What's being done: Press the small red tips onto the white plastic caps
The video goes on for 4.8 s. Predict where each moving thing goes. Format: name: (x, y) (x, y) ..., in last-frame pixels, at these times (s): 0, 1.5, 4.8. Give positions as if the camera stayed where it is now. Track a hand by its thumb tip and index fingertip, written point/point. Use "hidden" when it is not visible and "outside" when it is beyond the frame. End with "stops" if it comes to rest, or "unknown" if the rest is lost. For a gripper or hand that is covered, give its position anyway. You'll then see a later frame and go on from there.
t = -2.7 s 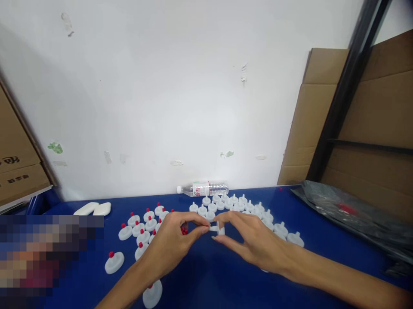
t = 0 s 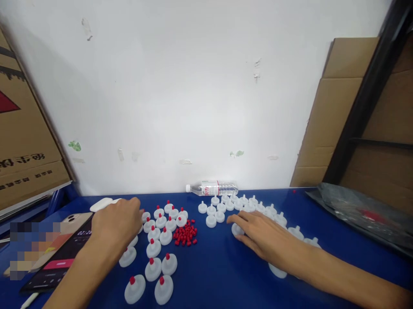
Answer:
white plastic cap: (237, 229) (230, 237) hidden
left hand: (146, 209)/(141, 218) (218, 242)/(224, 243) (192, 197)/(190, 205)
right hand: (240, 235)/(230, 225) (234, 249)/(220, 227) unknown

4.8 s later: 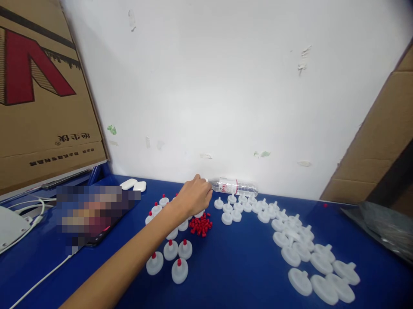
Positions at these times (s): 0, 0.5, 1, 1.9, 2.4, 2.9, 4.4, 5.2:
left hand: (210, 191)/(207, 198) (211, 195)/(207, 202) (217, 197)/(216, 203) (212, 200)/(211, 207) (213, 200)/(211, 207) (211, 204)/(211, 210) (209, 211)/(207, 219) (235, 209)/(243, 212)

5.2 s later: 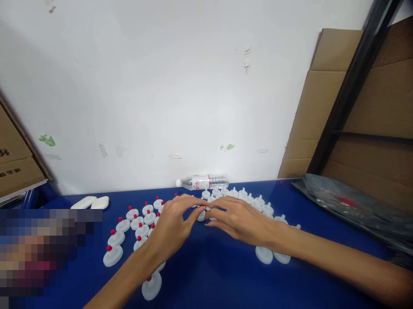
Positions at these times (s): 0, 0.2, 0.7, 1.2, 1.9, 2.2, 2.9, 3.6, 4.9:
white plastic cap: (208, 209) (208, 207) (209, 210) (206, 207) (220, 214) (219, 214) hidden hidden hidden
white plastic cap: (201, 216) (201, 216) (201, 216) (201, 216) (201, 216) (201, 216) (201, 216) (201, 215) (207, 230)
left hand: (204, 206)/(212, 206) (203, 205)/(209, 203) (200, 207)/(203, 218) (197, 200)/(200, 208) (171, 211)/(177, 215) (159, 213)/(175, 214) (162, 212)/(179, 211) (157, 212)/(179, 211) (183, 210)/(185, 212)
right hand: (210, 224)/(206, 219) (210, 221)/(207, 217) (212, 223)/(205, 222) (207, 221)/(203, 219) (221, 217)/(211, 212) (220, 218)/(214, 213) (207, 236)/(197, 217) (207, 237)/(199, 220) (210, 232)/(202, 232)

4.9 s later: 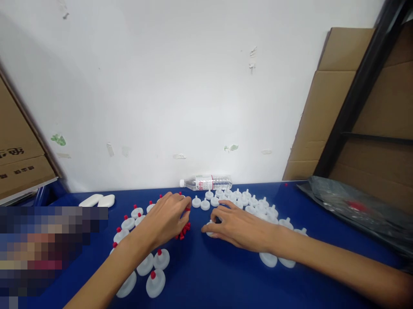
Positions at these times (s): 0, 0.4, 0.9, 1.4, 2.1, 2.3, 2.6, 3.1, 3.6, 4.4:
white plastic cap: (211, 230) (211, 224) (214, 217) (215, 206) (217, 209) (218, 212) (217, 209) (210, 223) (212, 225) (216, 228)
white plastic cap: (205, 205) (205, 205) (205, 205) (205, 205) (205, 205) (205, 205) (205, 205) (205, 205) (205, 205) (203, 216)
left hand: (186, 209)/(188, 212) (204, 218)/(212, 222) (203, 214)/(207, 220) (207, 206)/(211, 207) (211, 206)/(206, 228) (212, 207)/(208, 228) (208, 202)/(206, 220) (183, 211)/(188, 220) (185, 213)/(185, 227) (189, 209)/(188, 217)
right hand: (214, 232)/(205, 232) (211, 236)/(211, 235) (214, 225)/(209, 228) (215, 214)/(214, 211) (227, 213)/(223, 227) (234, 214)/(225, 231) (217, 220)/(206, 218) (211, 229)/(212, 229) (210, 228)/(208, 227) (208, 229)/(197, 214)

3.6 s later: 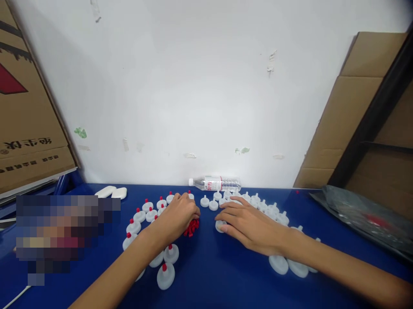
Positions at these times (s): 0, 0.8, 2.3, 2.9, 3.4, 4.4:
white plastic cap: (214, 205) (212, 215) (220, 212) (219, 211) (215, 218) (216, 216)
left hand: (193, 211)/(192, 225) (198, 207)/(196, 215) (213, 208)/(207, 226) (214, 208)/(207, 224) (200, 216)/(197, 223) (197, 197)/(198, 201)
right hand: (219, 228)/(216, 227) (216, 228)/(206, 213) (236, 220)/(217, 226) (227, 218)/(215, 225) (219, 220)/(212, 221) (202, 201)/(210, 213)

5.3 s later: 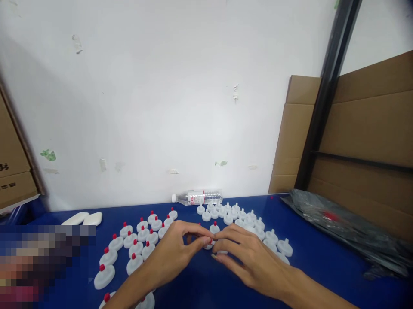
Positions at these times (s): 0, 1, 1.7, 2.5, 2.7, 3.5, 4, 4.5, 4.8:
white plastic cap: (216, 243) (221, 248) (217, 240) (209, 260) stops
white plastic cap: hidden hidden hidden hidden (235, 231) (223, 246) (226, 241) (227, 246) (227, 251)
small red tip: (212, 239) hidden hidden (207, 252) stops
small red tip: hidden hidden hidden hidden hidden (209, 246) (211, 239) (215, 242) (215, 240)
left hand: (210, 238)/(216, 246) (213, 240)/(214, 260) (212, 234)/(209, 239) (181, 236)/(180, 238) (179, 243)/(179, 247) (211, 247)/(212, 250) (211, 237)/(213, 243) (213, 240)/(213, 255) (212, 243)/(208, 265)
right hand: (218, 259)/(211, 256) (227, 250)/(228, 259) (214, 253)/(214, 239) (231, 225)/(229, 226) (227, 230)/(228, 222) (225, 260)/(214, 233) (227, 252)/(216, 229) (227, 255)/(216, 239) (226, 259)/(213, 247)

